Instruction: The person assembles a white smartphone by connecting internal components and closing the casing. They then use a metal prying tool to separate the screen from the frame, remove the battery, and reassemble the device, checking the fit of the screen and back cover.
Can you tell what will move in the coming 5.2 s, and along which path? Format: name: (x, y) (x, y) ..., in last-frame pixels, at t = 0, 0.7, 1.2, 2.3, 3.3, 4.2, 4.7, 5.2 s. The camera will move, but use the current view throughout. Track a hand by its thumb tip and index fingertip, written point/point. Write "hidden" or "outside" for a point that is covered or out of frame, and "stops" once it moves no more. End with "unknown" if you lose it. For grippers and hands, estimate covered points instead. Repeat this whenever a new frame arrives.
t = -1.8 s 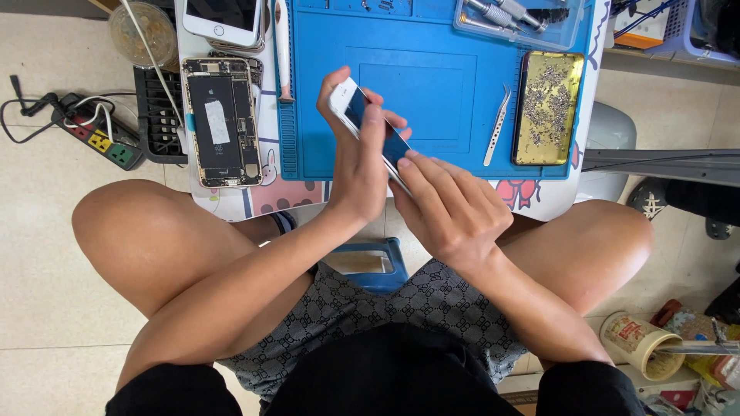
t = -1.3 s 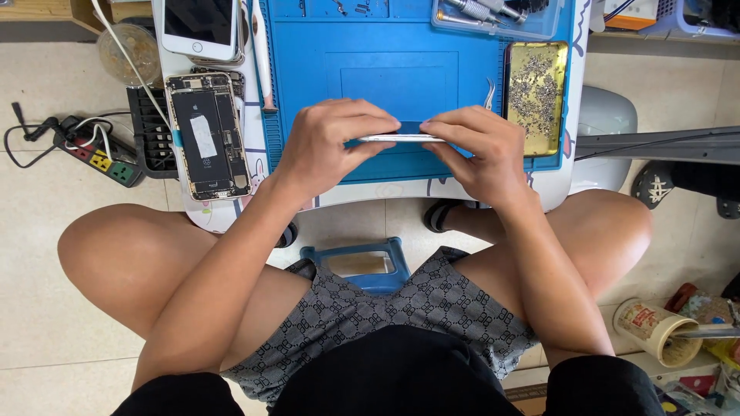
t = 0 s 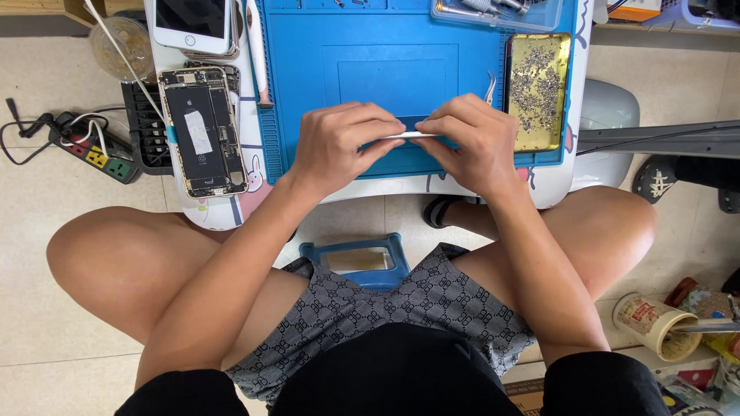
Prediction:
white smartphone with silver back: (407, 131) (412, 130) (425, 137) (417, 126) (410, 123) (419, 131) (419, 145) (413, 129)
left hand: (396, 132)/(406, 134) (397, 126)/(403, 125) (411, 139)/(416, 137) (398, 129)/(403, 112) (393, 124)/(399, 127) (409, 138)/(420, 134) (423, 148)/(425, 142) (411, 132)/(416, 119)
right hand: (421, 132)/(420, 128) (442, 131)/(447, 131) (430, 152)/(448, 129) (435, 126)/(428, 129) (443, 125)/(446, 126) (429, 155)/(435, 158) (442, 142)/(447, 134) (399, 140)/(435, 89)

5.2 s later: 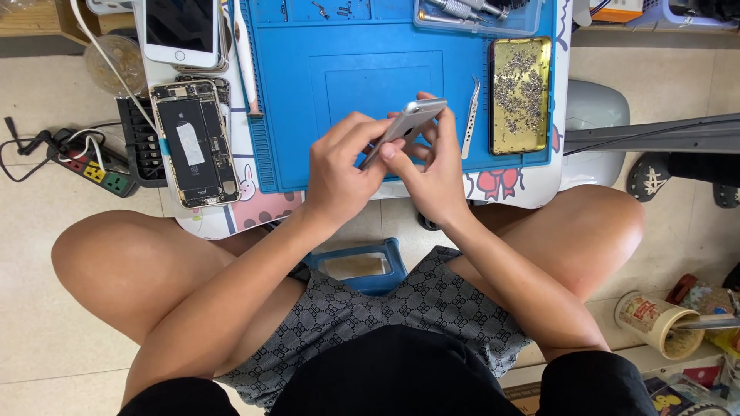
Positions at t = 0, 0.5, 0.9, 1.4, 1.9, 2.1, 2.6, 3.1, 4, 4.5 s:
white smartphone with silver back: (399, 133) (412, 153) (408, 160) (413, 165) (411, 165) (411, 180) (407, 208) (407, 219) (422, 148) (417, 171)
left hand: (396, 136)/(400, 123) (416, 165)/(426, 143) (429, 188)/(398, 128) (426, 208)/(407, 138) (404, 204)/(398, 123) (404, 209)/(405, 134) (406, 184)/(403, 138) (407, 191)/(408, 144) (414, 181)/(402, 187) (417, 182)/(412, 180)
right hand: (386, 144)/(420, 94) (415, 157)/(429, 94) (423, 199)/(439, 111) (426, 209)/(452, 88) (434, 215)/(440, 121) (425, 237)/(443, 140) (405, 267)/(454, 190) (402, 268)/(448, 214) (485, 126)/(467, 126) (442, 177)/(445, 164)

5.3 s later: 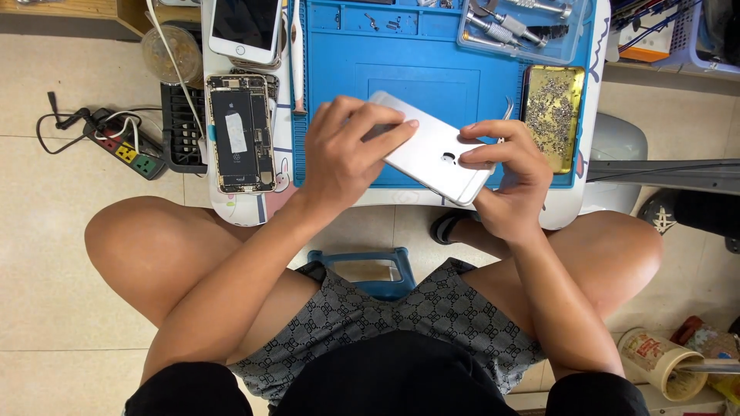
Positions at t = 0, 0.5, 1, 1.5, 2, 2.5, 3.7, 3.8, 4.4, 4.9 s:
white smartphone with silver back: (425, 150) (409, 143) (411, 171) (408, 167) (417, 146) (423, 142) (404, 142) (405, 142) (397, 134) (389, 128)
left hand: (400, 133)/(412, 125) (378, 123)/(402, 127) (389, 154)/(396, 156) (389, 158)/(392, 158) (403, 159)/(402, 161) (403, 120)/(437, 118) (428, 140)/(382, 107) (428, 140)/(383, 108) (415, 135)/(375, 107) (406, 126)/(367, 102)
right hand: (449, 163)/(465, 161) (442, 159)/(460, 164) (424, 175)/(434, 182) (411, 176)/(432, 174) (448, 135)/(460, 113) (458, 119)/(477, 88) (431, 196)/(429, 188) (433, 197)/(431, 188) (419, 196)/(435, 207) (421, 185)/(430, 201)

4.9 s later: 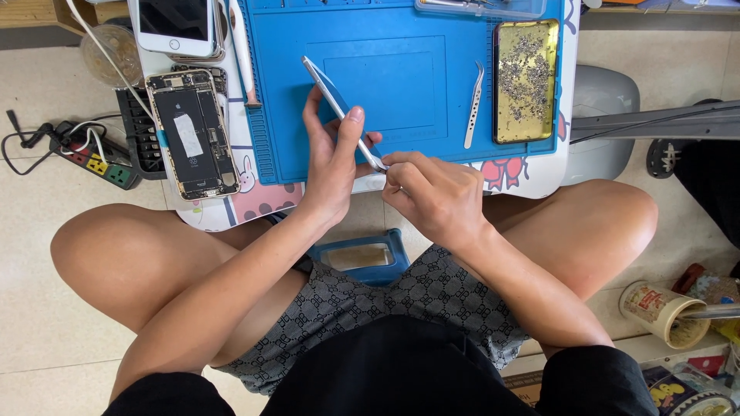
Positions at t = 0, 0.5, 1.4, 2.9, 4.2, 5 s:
white smartphone with silver back: (345, 114) (351, 122) (353, 122) (375, 124) (370, 139) (381, 130)
curved metal tweezers: (474, 107) (474, 107) (474, 107) (474, 107) (448, 107) (439, 166)
left hand: (360, 111)/(322, 87) (369, 120)/(329, 94) (380, 130)/(330, 94) (357, 117)/(334, 98) (415, 194)/(378, 134) (423, 156)/(395, 130)
right hand: (386, 172)/(397, 188) (397, 174)/(387, 168) (397, 188)/(403, 196) (418, 142)/(401, 138) (448, 105)/(446, 84) (438, 151)/(409, 137)

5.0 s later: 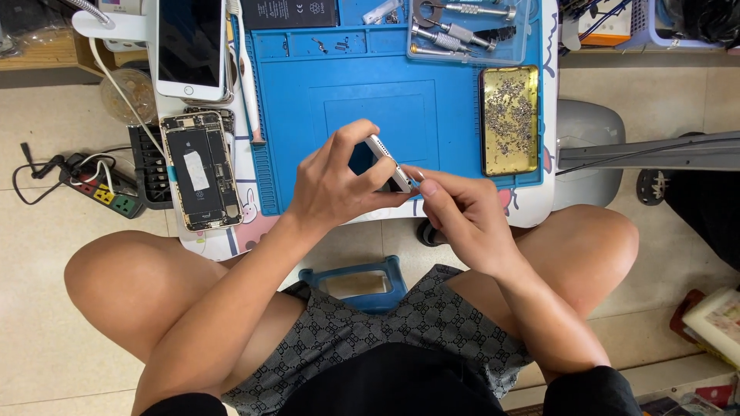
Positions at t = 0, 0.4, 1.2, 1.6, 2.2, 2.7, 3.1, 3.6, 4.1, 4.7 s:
white smartphone with silver back: (377, 165) (376, 170) (373, 174) (374, 172) (377, 176) (384, 184) (382, 184) (379, 189) (386, 186) (384, 186)
left hand: (416, 189)/(389, 166) (417, 192)/(385, 172) (417, 200)/(384, 179) (414, 197)/(386, 176) (412, 200)/(390, 178) (421, 206)/(402, 179) (426, 208)/(399, 181) (418, 214)/(396, 186) (420, 213)/(384, 173) (415, 216)/(383, 166)
right hand: (429, 185)/(402, 172) (423, 195)/(396, 176) (416, 195)/(389, 175) (417, 194)/(391, 173) (430, 196)/(405, 173) (419, 199)/(394, 176) (417, 199)/(388, 178) (409, 196)/(384, 184) (417, 194)/(396, 181) (413, 195)/(394, 171)

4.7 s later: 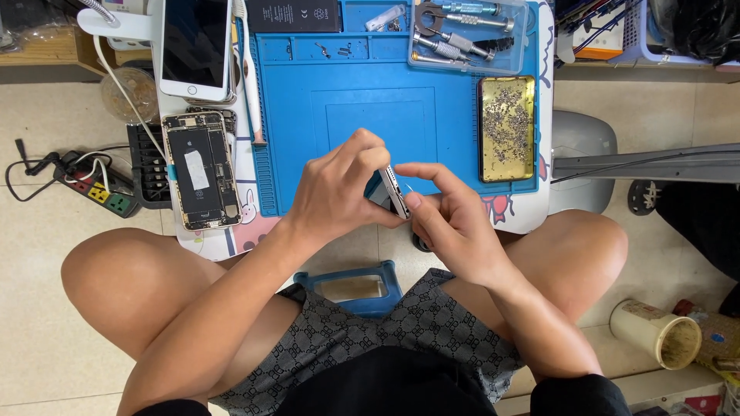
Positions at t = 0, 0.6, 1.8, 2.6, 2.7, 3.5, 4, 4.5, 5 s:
white smartphone with silver back: (384, 188) (391, 192) (381, 182) (373, 165) (372, 166) (363, 170) (370, 163) (367, 168) (389, 172)
curved metal tweezers: (419, 203) (425, 199) (432, 204) (420, 205) (419, 205) (414, 219) (414, 204) (408, 220) (441, 184)
left hand: (413, 219)/(383, 169) (419, 223)/(403, 176) (412, 206)/(377, 161) (405, 182)/(375, 157) (405, 182)/(375, 159) (397, 183)/(365, 169) (392, 191)/(372, 162) (382, 193)/(364, 167) (403, 196)/(417, 171)
right hand: (413, 197)/(394, 173) (422, 195)/(400, 177) (430, 196)/(415, 186) (419, 198)/(396, 185) (418, 198)/(395, 185) (408, 194)/(382, 185) (406, 191)/(389, 184) (396, 189)/(385, 197) (413, 176)/(404, 170)

